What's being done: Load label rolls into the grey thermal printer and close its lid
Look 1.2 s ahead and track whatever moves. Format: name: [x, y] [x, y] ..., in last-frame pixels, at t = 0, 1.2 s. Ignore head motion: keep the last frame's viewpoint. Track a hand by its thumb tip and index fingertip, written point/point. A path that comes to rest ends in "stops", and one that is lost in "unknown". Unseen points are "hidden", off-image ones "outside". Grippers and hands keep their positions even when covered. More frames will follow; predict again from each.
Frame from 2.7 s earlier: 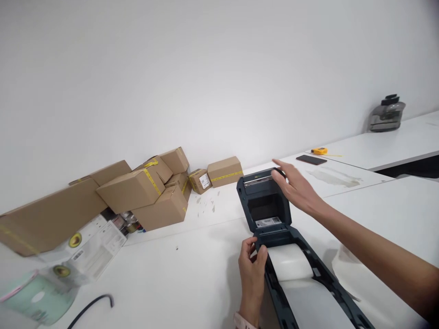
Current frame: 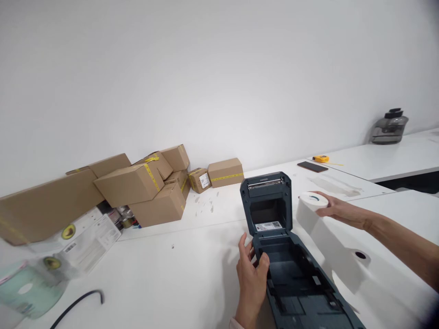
large white label roll: [312, 209] [311, 219]
small white label roll: [359, 262] [382, 266]
right hand: [314, 204]/[304, 195] [388, 280]/[331, 262]

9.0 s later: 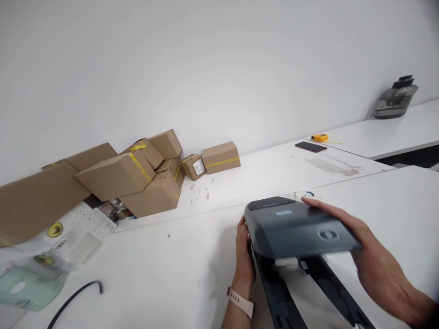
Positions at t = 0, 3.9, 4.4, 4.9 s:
grey thermal printer: [298, 256] [286, 244] stops
large white label roll: [307, 196] [313, 203] [280, 254] [279, 256]
left hand: [244, 222]/[251, 213] [265, 241]/[236, 215] [259, 241]/[236, 212] [264, 246]/[242, 212]
right hand: [352, 242]/[315, 205] [314, 205]/[316, 203] [305, 281]/[272, 249] [291, 282]/[271, 248]

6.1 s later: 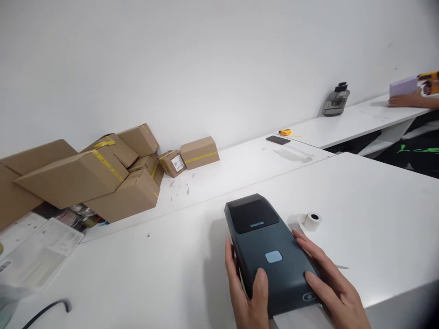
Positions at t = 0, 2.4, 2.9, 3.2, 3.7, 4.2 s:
grey thermal printer: [269, 256] [266, 256] [268, 253] [269, 250] [269, 241] [254, 225]
right hand: [306, 267]/[295, 242] [289, 272]/[272, 262] [313, 267]/[289, 234] unknown

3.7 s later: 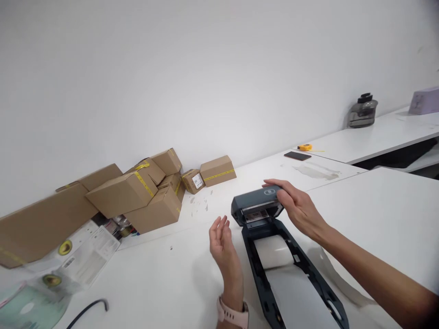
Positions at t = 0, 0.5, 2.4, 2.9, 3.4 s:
grey thermal printer: [280, 256] [270, 243] [272, 241] [272, 244] [271, 246]
large white label roll: [273, 251] [273, 251] [290, 206] stops
small white label roll: [339, 246] [339, 246] [339, 246] [313, 245] [281, 245]
left hand: [223, 225]/[220, 219] [252, 237]/[238, 226] [251, 237]/[241, 225] stops
right hand: [277, 188]/[263, 183] [261, 179]/[262, 159] [297, 206]/[296, 194] unknown

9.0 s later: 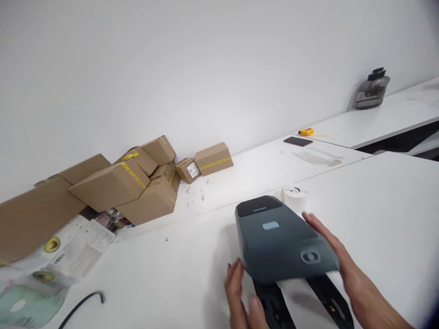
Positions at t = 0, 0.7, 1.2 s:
grey thermal printer: [285, 251] [271, 242] [270, 240]
right hand: [333, 269]/[310, 222] [269, 157]/[256, 159] [272, 249]/[277, 263]

